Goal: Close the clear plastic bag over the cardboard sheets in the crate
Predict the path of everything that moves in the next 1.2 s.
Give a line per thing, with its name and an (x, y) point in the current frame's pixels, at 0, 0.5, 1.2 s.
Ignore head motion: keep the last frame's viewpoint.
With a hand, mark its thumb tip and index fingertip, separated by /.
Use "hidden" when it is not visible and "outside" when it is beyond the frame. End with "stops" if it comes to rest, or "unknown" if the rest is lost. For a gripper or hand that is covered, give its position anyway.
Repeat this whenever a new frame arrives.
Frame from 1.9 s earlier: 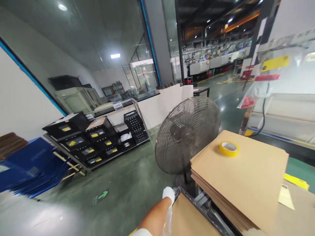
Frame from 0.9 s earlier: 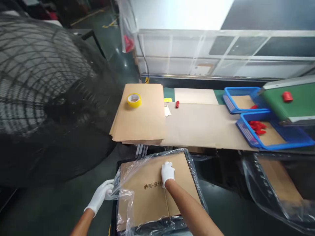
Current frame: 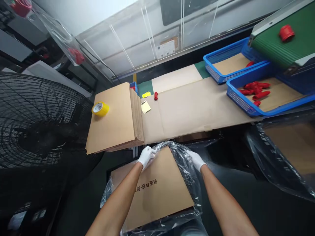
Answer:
left hand: (156, 149)/(154, 149) (159, 142)/(158, 145) (169, 179)/(167, 181)
right hand: (185, 148)/(183, 152) (174, 135)/(172, 136) (191, 185)/(191, 173)

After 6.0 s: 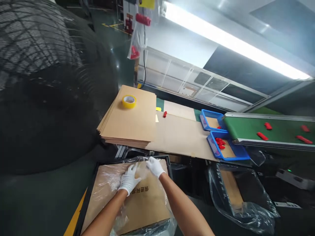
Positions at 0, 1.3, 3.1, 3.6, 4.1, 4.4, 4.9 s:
clear plastic bag: (130, 193) (141, 195) (139, 193) (142, 192) (140, 189) stops
left hand: (139, 176)/(137, 164) (141, 175)/(142, 171) (127, 191)/(131, 196) (146, 194)/(140, 188) (126, 185)/(128, 186) (125, 183)/(121, 187) (121, 180)/(122, 183)
right hand: (144, 159)/(145, 160) (134, 178)/(131, 176) (133, 171)/(133, 171) (133, 173)/(134, 172) (135, 179)/(135, 184) (132, 187)/(134, 190) (132, 183)/(129, 184)

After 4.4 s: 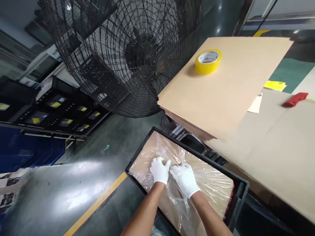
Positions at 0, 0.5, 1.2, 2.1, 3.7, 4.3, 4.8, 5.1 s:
left hand: (167, 161)/(163, 161) (165, 155)/(165, 159) (164, 223)/(155, 193) (171, 161)/(175, 164) unknown
right hand: (172, 170)/(173, 174) (173, 166)/(171, 165) (181, 153)/(181, 156) (177, 155)/(176, 157) (175, 170)/(174, 167) (177, 171)/(173, 171) (174, 166)/(169, 169) (177, 168)/(171, 169)

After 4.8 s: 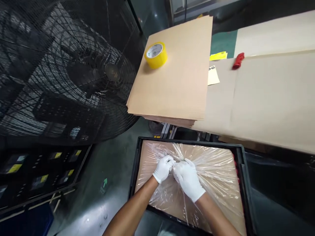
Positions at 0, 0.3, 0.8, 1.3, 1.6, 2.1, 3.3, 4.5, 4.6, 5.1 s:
left hand: (174, 159)/(171, 165) (169, 166)/(167, 173) (163, 162)/(164, 150) (160, 155)/(163, 158) (170, 145)/(172, 145) (161, 157)/(162, 157) (177, 167)/(172, 173) (174, 167)/(178, 170) (166, 171)/(174, 173) (172, 165)/(175, 171)
right hand: (175, 167)/(173, 173) (179, 168)/(175, 172) (177, 165)/(174, 169) (178, 166)/(173, 162) (171, 161)/(172, 160) (175, 162)/(173, 162) (170, 159)/(172, 163) (169, 163)/(174, 170) (168, 164)/(173, 169) (175, 171)/(176, 167)

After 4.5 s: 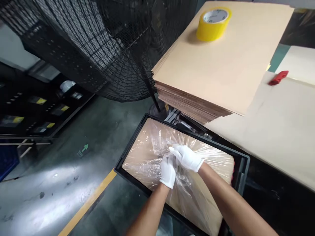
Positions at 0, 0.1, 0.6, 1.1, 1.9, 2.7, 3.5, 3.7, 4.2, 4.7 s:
left hand: (172, 154)/(174, 158) (163, 155)/(170, 159) (170, 151)/(172, 158) (173, 162)/(176, 163) (179, 152)/(180, 158) (175, 163)/(176, 156) (171, 166)/(175, 165) (173, 166)/(175, 168) (178, 165)/(180, 169) (176, 158)/(170, 166)
right hand: (169, 148)/(170, 157) (166, 150)/(168, 155) (169, 158)/(171, 155) (177, 155)/(175, 161) (172, 170)/(171, 170) (173, 156)/(170, 152) (176, 161)/(167, 152) (178, 164)/(169, 153) (183, 165)/(181, 164) (180, 162)/(181, 167)

